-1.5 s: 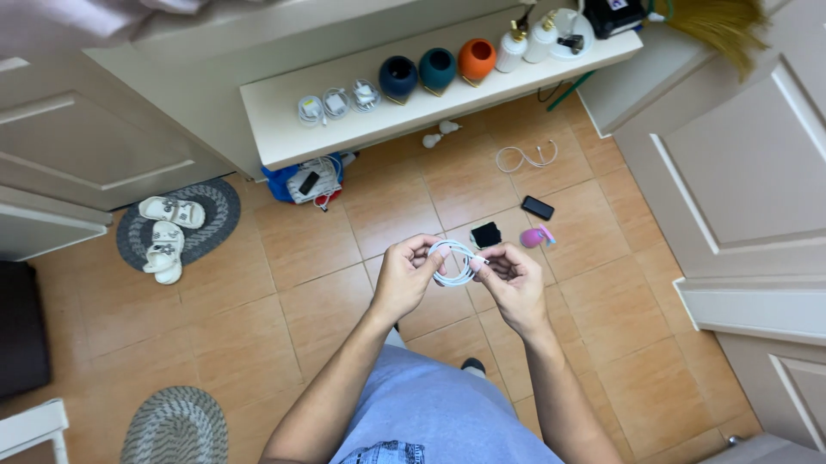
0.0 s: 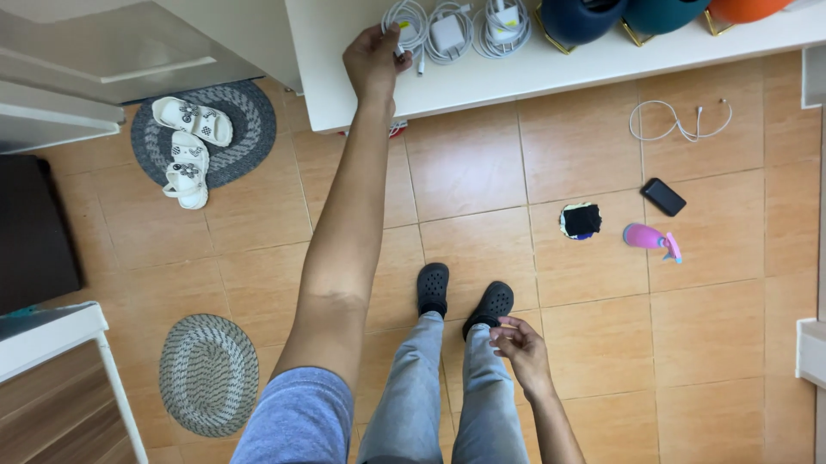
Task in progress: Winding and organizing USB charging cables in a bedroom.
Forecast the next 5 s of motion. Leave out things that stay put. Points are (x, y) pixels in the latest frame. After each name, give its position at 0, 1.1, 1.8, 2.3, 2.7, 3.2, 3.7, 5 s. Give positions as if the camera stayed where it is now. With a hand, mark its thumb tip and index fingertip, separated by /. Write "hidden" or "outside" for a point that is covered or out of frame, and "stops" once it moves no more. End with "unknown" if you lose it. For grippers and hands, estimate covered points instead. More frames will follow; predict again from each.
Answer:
white USB cable: (404, 27) (493, 60) stops
white USB cable: (676, 122) (676, 122) (676, 122) (676, 122) (676, 122) (676, 122) (662, 247) hidden
left hand: (395, 25)/(399, 29) (443, 103)/(431, 97) (628, 314)/(622, 308) (717, 314)/(706, 308) (704, 266)/(698, 265) (654, 223)/(654, 210) (781, 296)/(788, 298) (657, 419)/(643, 411)
right hand: (500, 337)/(501, 320) (506, 348)/(509, 330) (616, 378)/(612, 363) (728, 368)/(735, 353) (710, 299)/(724, 299) (622, 325)/(618, 320) (780, 297)/(766, 286) (661, 416)/(664, 382)

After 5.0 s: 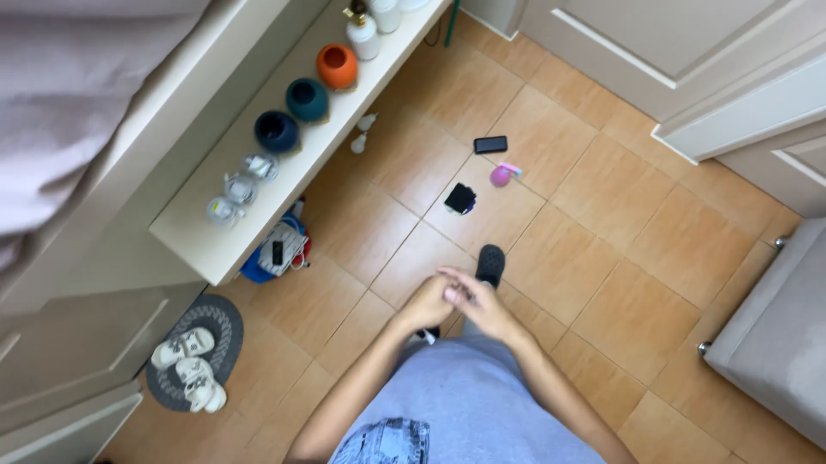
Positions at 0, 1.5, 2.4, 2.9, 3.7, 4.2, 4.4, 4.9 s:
white USB cable: hidden (636, 358) (534, 292) (515, 246) (630, 313) (643, 325) (625, 312) (568, 299)
left hand: (465, 293)/(460, 295) (704, 454)/(671, 453) (535, 344)/(548, 355) (547, 302)/(537, 300) (745, 388)/(739, 387) (721, 402)/(740, 396) (686, 383)/(705, 371) (590, 339)/(600, 330)
right hand: (447, 293)/(441, 273) (719, 398)/(713, 396) (559, 289)/(543, 296) (543, 316)/(534, 307) (778, 402)/(743, 400) (796, 377)/(768, 402) (770, 359)/(746, 391) (659, 339)/(632, 360)

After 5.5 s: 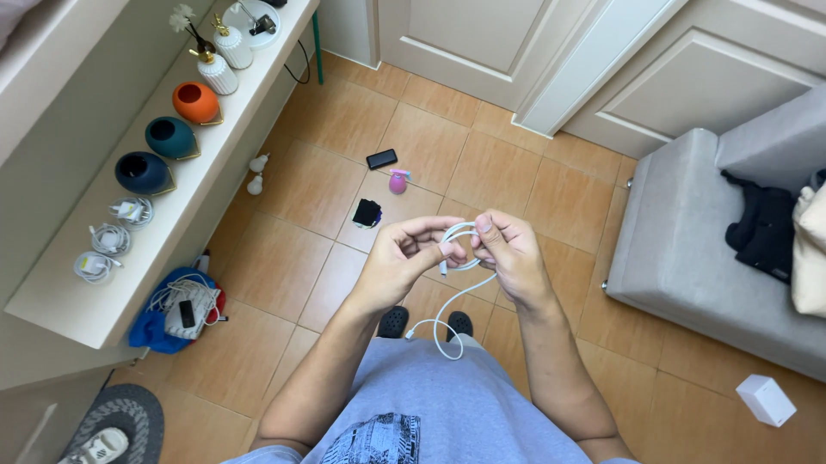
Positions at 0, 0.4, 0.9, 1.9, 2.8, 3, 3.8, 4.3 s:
white USB cable: (463, 249) (532, 261) (561, 256) (438, 253) (554, 251) (562, 268) (454, 271) (503, 258)
left hand: (449, 245)/(461, 227) (523, 268)/(531, 251) (534, 244)/(557, 265) (416, 239)/(419, 272) (524, 253)/(550, 259) (564, 252)/(542, 256) (437, 244)/(447, 269) (481, 274)/(498, 289)
right hand: (487, 219)/(480, 244) (550, 223)/(538, 239) (579, 231)/(556, 236) (441, 244)/(435, 248) (578, 230)/(550, 229) (565, 251)/(548, 244) (468, 246)/(457, 243) (527, 235)/(509, 245)

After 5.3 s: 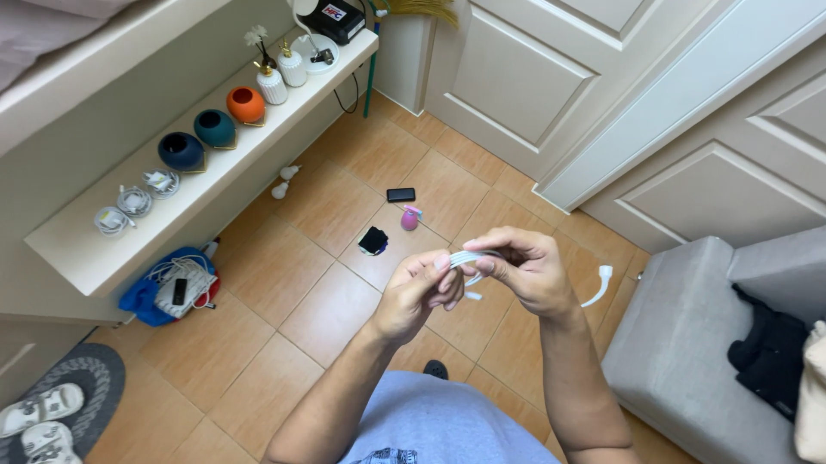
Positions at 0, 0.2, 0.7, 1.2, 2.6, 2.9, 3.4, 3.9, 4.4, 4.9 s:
white USB cable: (467, 266) (436, 277) (429, 279) (480, 269) (417, 283) (428, 267) (501, 288) (446, 253) (381, 211) (416, 241)
left hand: (440, 257)/(458, 282) (428, 253)/(437, 283) (420, 261)/(426, 294) (440, 269)/(457, 300) (420, 250)/(428, 284) (414, 233)/(417, 266) (478, 258)/(489, 288) (423, 232)/(432, 257) (340, 178)/(361, 210) (399, 210)/(407, 239)
right hand: (482, 266)/(470, 247) (447, 267)/(436, 262) (443, 271)/(446, 266) (534, 280)/(500, 254) (428, 265)/(419, 258) (478, 260)/(469, 252) (531, 249)/(518, 263) (475, 254)/(456, 232) (433, 259)/(430, 248) (437, 226)/(431, 218)

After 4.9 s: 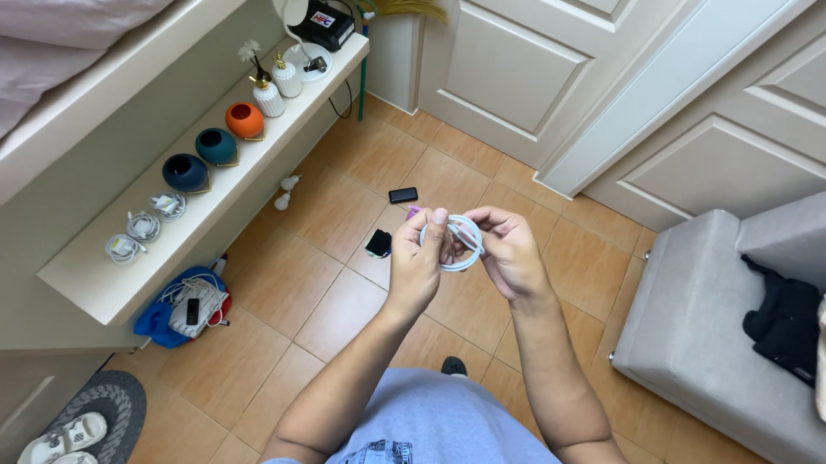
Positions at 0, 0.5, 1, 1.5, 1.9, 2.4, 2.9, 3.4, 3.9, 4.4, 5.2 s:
white USB cable: (454, 242) (492, 266) (497, 273) (403, 241) (382, 224) (374, 236) (418, 216) (468, 215) (428, 243) (360, 228) (345, 244)
left hand: (437, 213)/(446, 241) (472, 240)/(480, 261) (482, 262)/(479, 286) (377, 211)/(388, 237) (374, 213)/(374, 222) (372, 215)/(380, 232) (419, 198)/(417, 214) (450, 203)/(462, 224) (423, 209)/(446, 229) (363, 201)/(363, 221) (350, 226)/(338, 238)
right hand: (473, 226)/(465, 217) (518, 282)/(508, 265) (500, 285)/(498, 270) (470, 251)/(473, 237) (452, 204)/(441, 200) (420, 195)/(406, 194) (452, 176)/(445, 185) (497, 171)/(486, 178) (479, 185)/(482, 177) (385, 225)/(382, 220) (367, 231)/(360, 227)

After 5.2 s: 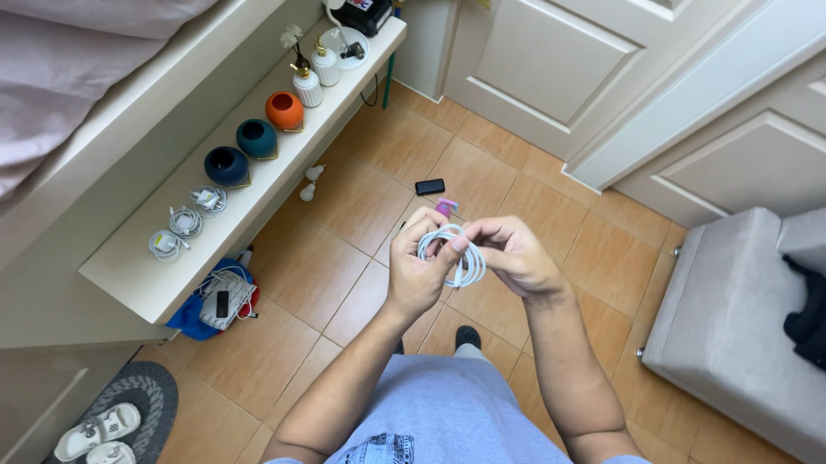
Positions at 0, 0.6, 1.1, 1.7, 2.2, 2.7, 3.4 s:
white USB cable: (452, 256) (472, 214) (499, 203) (512, 198) (491, 213) (411, 247) (236, 244)
left hand: (465, 240)/(446, 251) (481, 195)/(477, 215) (493, 178)/(495, 194) (501, 216)/(512, 209) (486, 229)/(484, 230) (392, 267)/(394, 256) (221, 260)/(222, 254)
right hand: (474, 243)/(462, 238) (503, 230)/(500, 204) (529, 213)/(532, 204) (529, 197)/(523, 183) (512, 212)/(506, 198) (435, 237)/(429, 233) (250, 239)/(251, 236)

